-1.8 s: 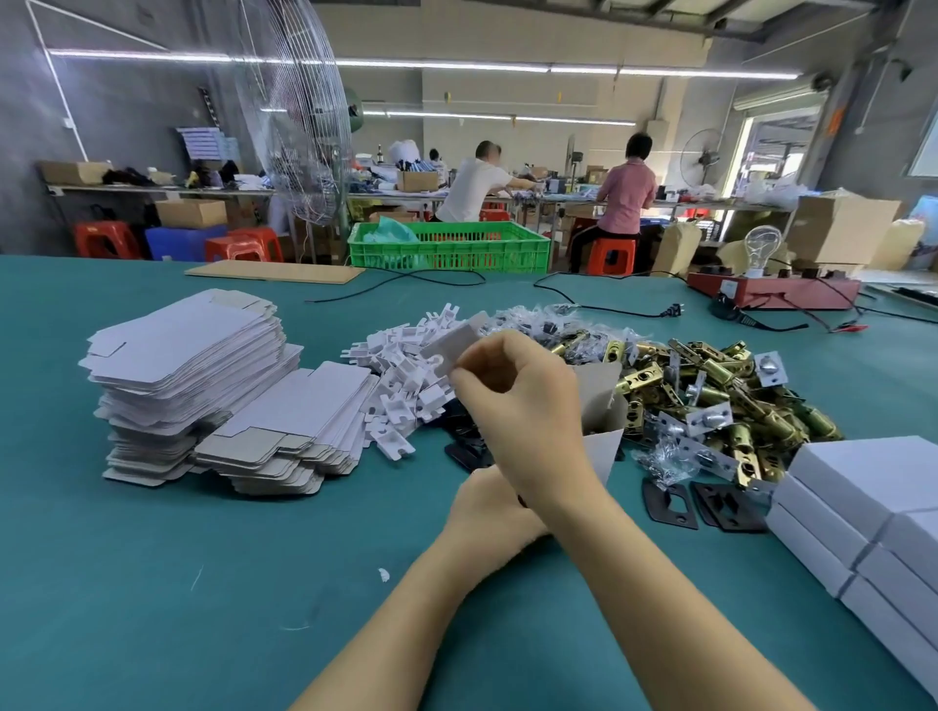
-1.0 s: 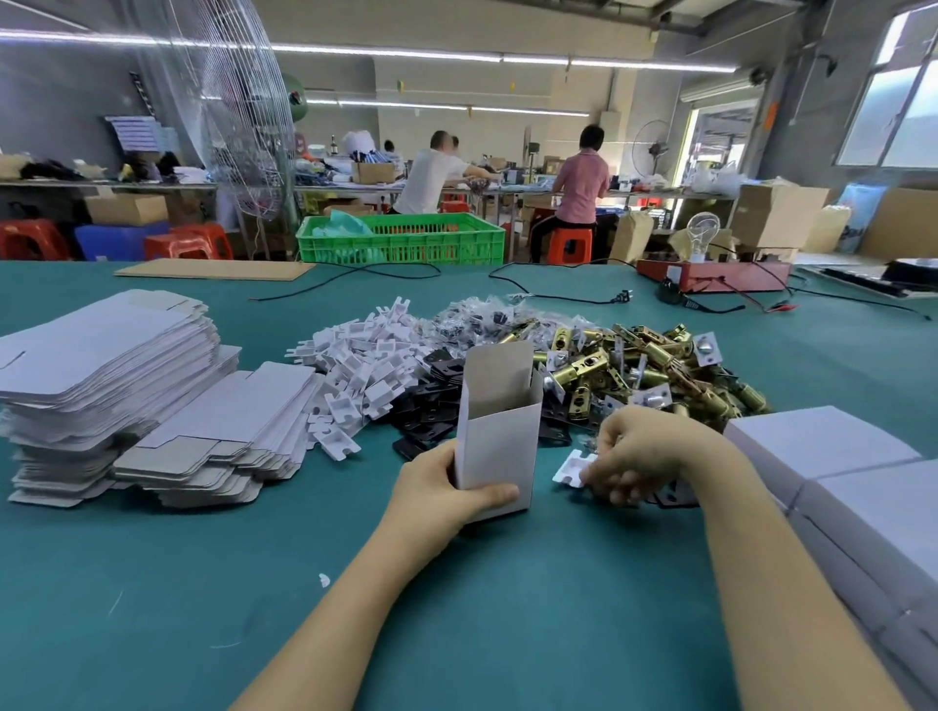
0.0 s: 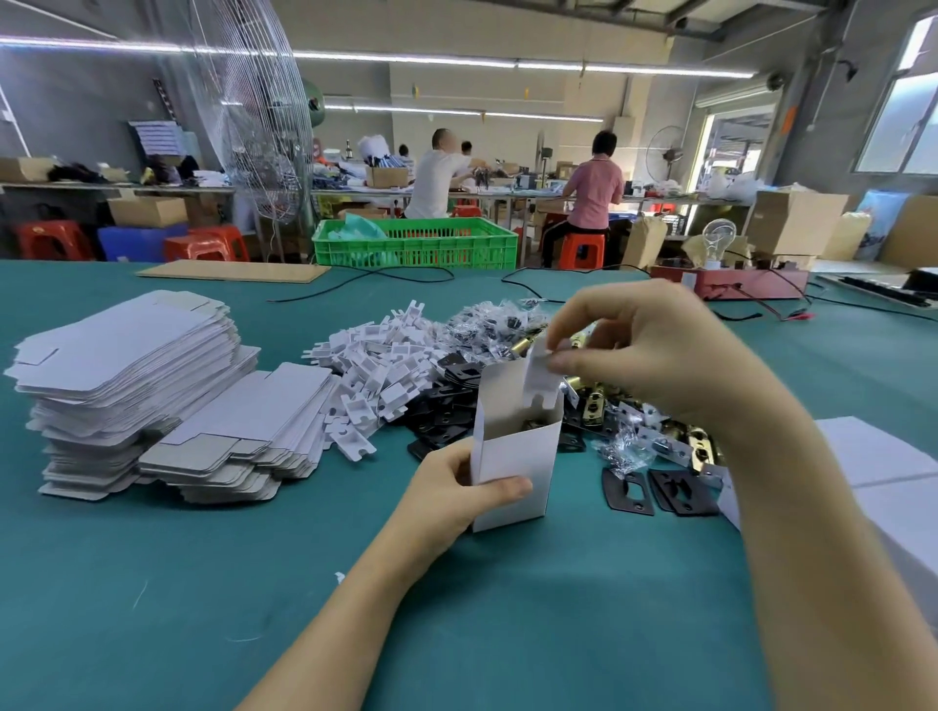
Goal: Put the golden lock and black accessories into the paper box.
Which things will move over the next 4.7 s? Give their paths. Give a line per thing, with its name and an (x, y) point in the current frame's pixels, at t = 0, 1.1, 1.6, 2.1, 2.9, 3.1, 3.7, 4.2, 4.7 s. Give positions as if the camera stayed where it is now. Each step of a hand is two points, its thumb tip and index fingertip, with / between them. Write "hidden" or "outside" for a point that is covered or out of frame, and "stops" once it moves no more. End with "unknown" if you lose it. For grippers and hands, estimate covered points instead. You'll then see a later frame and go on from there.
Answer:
black strike plate: hidden hidden hidden (490, 350) (592, 346) (573, 349) (575, 371) (531, 389) (515, 376)
right hand: (547, 367)/(546, 354) (575, 360)/(574, 354) unknown

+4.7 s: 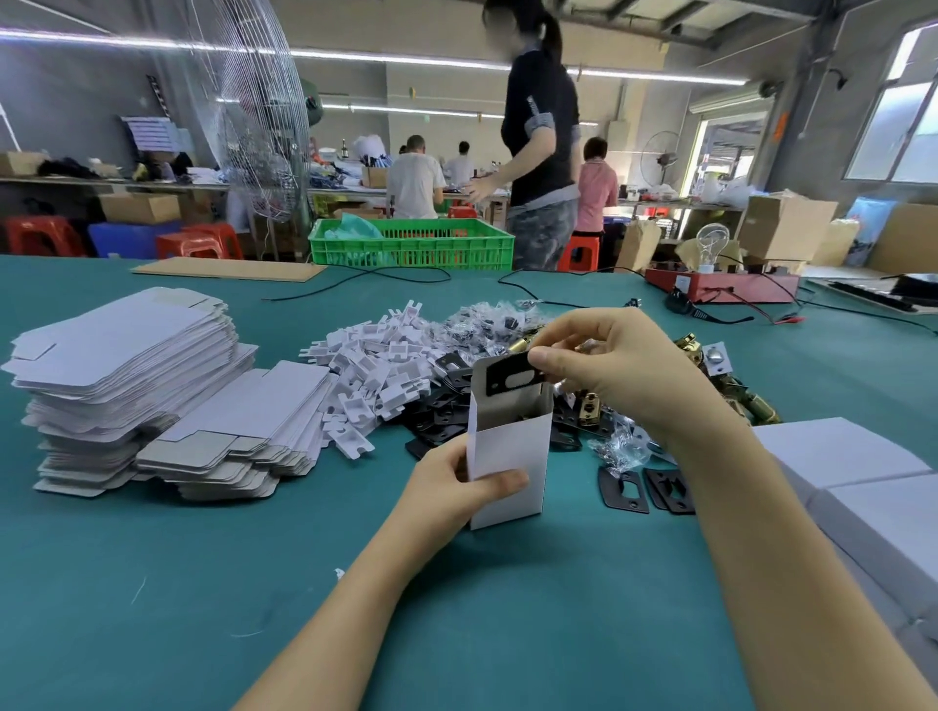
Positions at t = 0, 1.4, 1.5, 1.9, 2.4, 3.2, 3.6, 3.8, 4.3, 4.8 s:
white paper box: (510, 452) (511, 454) (513, 452) (495, 437) (479, 431) (495, 435) (493, 436) (494, 437) stops
small clear bag of screws: hidden hidden hidden hidden hidden hidden hidden hidden (578, 345) (583, 313)
left hand: (526, 476)/(523, 442) (528, 479)/(527, 443) (529, 478)/(526, 442) (511, 461)/(501, 430) (503, 456)/(487, 431) (509, 472)/(502, 439) (509, 474)/(504, 441) (510, 474)/(504, 444) (513, 473)/(508, 439) (513, 474)/(512, 445)
right hand: (527, 355)/(527, 357) (527, 397)/(519, 398) (541, 371)/(533, 370) (628, 343)/(625, 352) (627, 366)/(620, 366) (541, 351)/(545, 350) (549, 356)/(551, 369) (548, 344)/(553, 360) (584, 335)/(588, 331) (587, 308)/(595, 305)

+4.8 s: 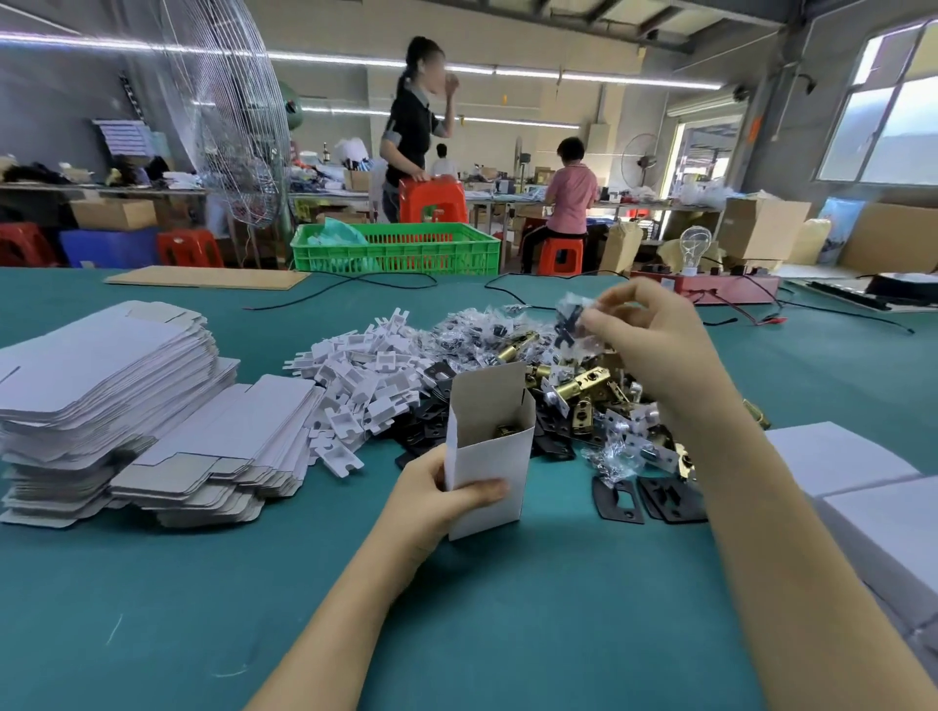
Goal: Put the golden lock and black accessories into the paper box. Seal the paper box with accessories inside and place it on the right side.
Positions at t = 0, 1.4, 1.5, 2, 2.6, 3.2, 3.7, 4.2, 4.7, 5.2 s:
white paper box: (490, 459) (495, 481) (496, 483) (499, 488) (501, 490) (503, 502) (499, 493) (495, 496) (495, 493) (516, 480)
left hand: (508, 490)/(506, 459) (459, 410)/(510, 418) (466, 409)/(506, 416) (483, 438)/(510, 430) (480, 434)/(482, 407) (468, 439)/(488, 447) (483, 428)/(487, 413) (472, 440)/(488, 434) (475, 446)/(484, 446) (486, 455)/(487, 449)
right hand: (579, 319)/(587, 316) (537, 428)/(500, 422) (535, 427)/(489, 428) (533, 415)/(482, 425) (520, 426)/(522, 393) (549, 432)/(514, 434) (534, 424)/(523, 405) (525, 437)/(507, 427) (510, 457)/(503, 445) (531, 438)/(549, 409)

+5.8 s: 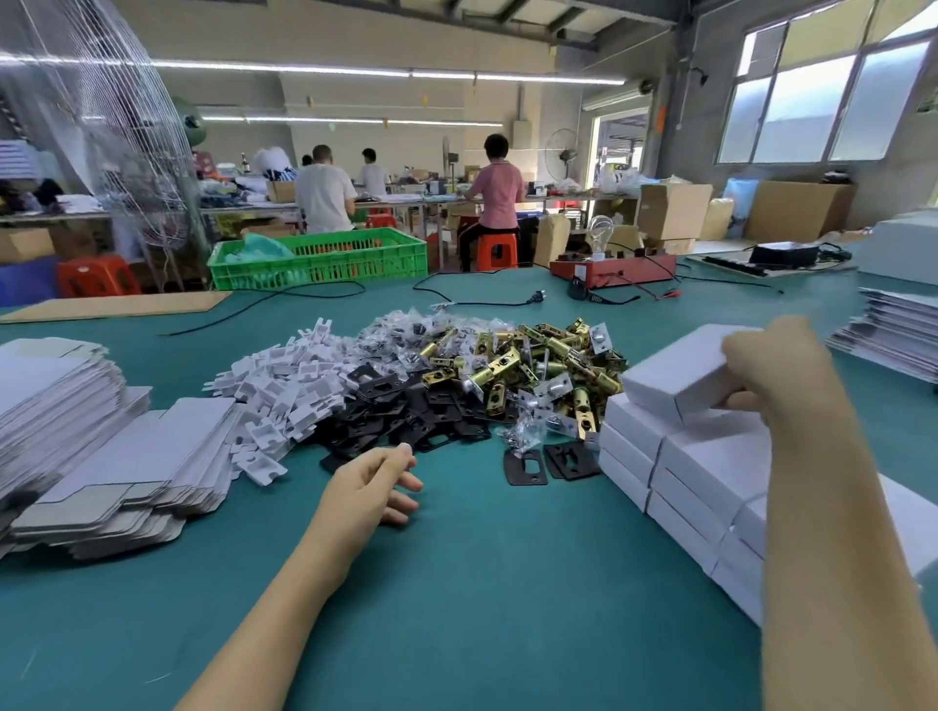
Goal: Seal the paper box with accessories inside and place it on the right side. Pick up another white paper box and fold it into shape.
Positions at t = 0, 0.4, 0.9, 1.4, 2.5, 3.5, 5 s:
white paper box: (689, 372) (670, 393) stops
white paper box: (135, 460) (135, 460) (135, 460) (142, 449) (413, 420) (408, 419) (405, 428)
left hand: (402, 445)/(418, 467) (406, 448)/(420, 472) (370, 437)/(391, 460) (189, 468)/(134, 447) (389, 447)/(409, 429) (365, 431)/(384, 399) (390, 402)/(403, 407)
right hand: (743, 365)/(754, 352) (714, 375)/(736, 381) unknown

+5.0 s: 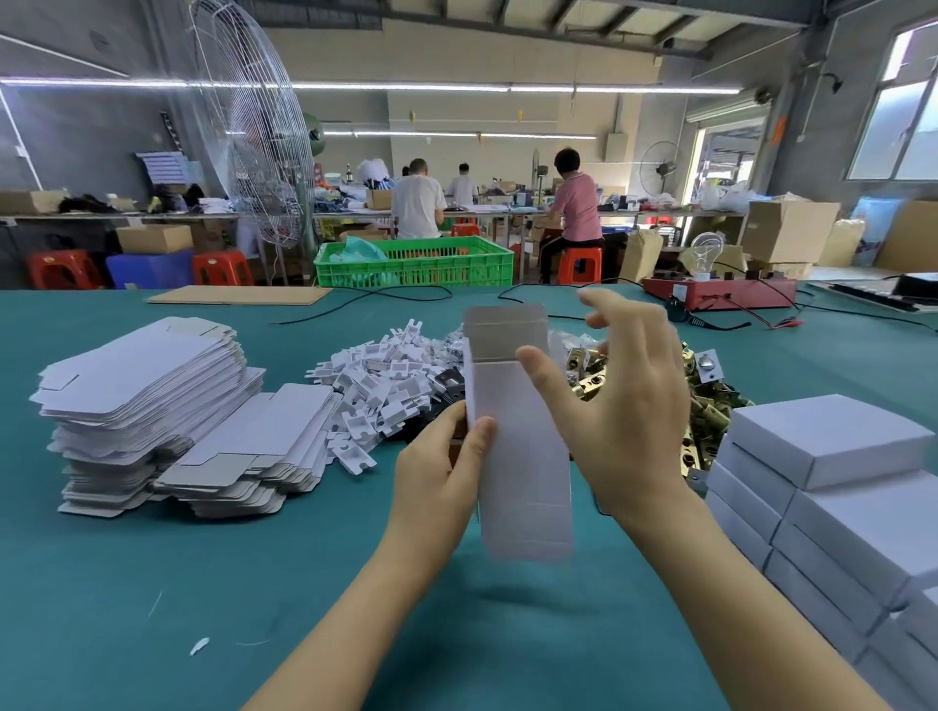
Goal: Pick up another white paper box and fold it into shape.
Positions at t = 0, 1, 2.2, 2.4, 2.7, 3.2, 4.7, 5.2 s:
white paper box: (519, 440) (527, 452) (523, 465) (520, 468) (503, 464) (512, 465) (518, 479) (503, 461)
left hand: (494, 410)/(504, 416) (500, 422)/(502, 374) (504, 431)/(508, 388) (493, 410)/(500, 392) (464, 365)/(450, 384) (479, 386)/(487, 379) (507, 404)/(511, 412) (491, 399)/(485, 377)
right hand: (525, 343)/(576, 297) (578, 380)/(573, 365) (551, 358)/(544, 373) (541, 369)/(534, 374) (515, 380)/(505, 372) (537, 381)/(520, 375) (521, 379)/(537, 404) (503, 385)/(502, 378)

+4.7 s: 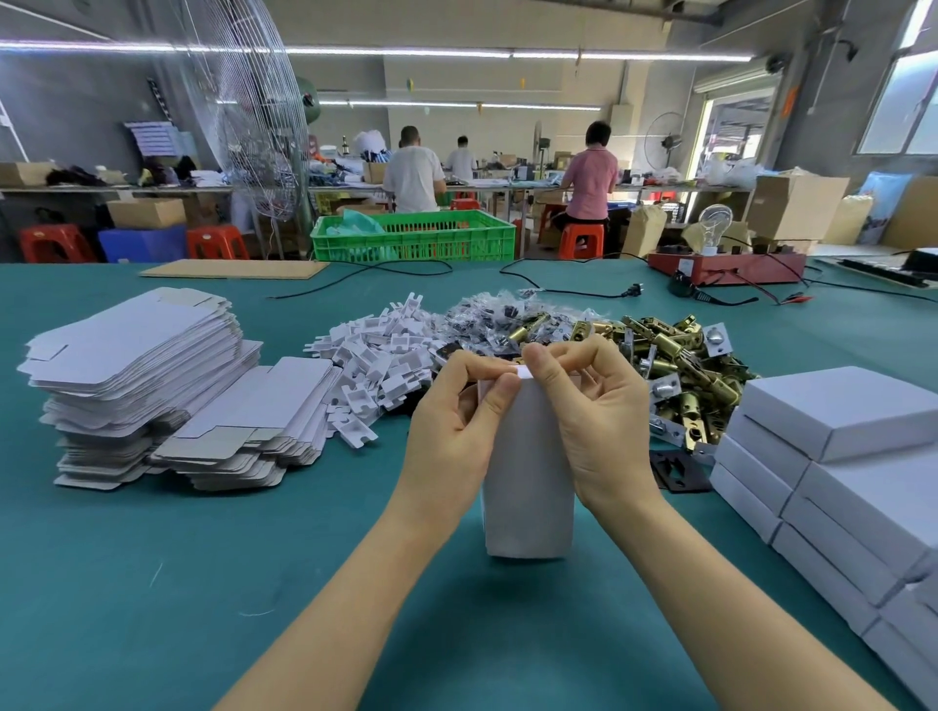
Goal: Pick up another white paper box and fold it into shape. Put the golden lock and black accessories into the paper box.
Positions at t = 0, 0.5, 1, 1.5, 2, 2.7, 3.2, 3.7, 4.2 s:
white paper box: (526, 452) (510, 433) (549, 400) (498, 429) stops
golden lock latch: hidden hidden hidden (592, 358) (592, 358) (592, 358) (576, 361) (598, 342) (519, 322)
left hand: (515, 374)/(520, 382) (498, 368)/(491, 346) (538, 467)/(558, 437) (497, 426)/(480, 392) (501, 438)/(490, 404) (506, 440)/(496, 411) stops
right hand: (530, 348)/(547, 374) (511, 354)/(510, 347) (542, 387)/(530, 398) (518, 410)/(512, 385) (523, 415)/(510, 394) (624, 354)/(607, 333) (598, 338)/(616, 339) (618, 320)/(624, 340) (562, 291)/(563, 301)

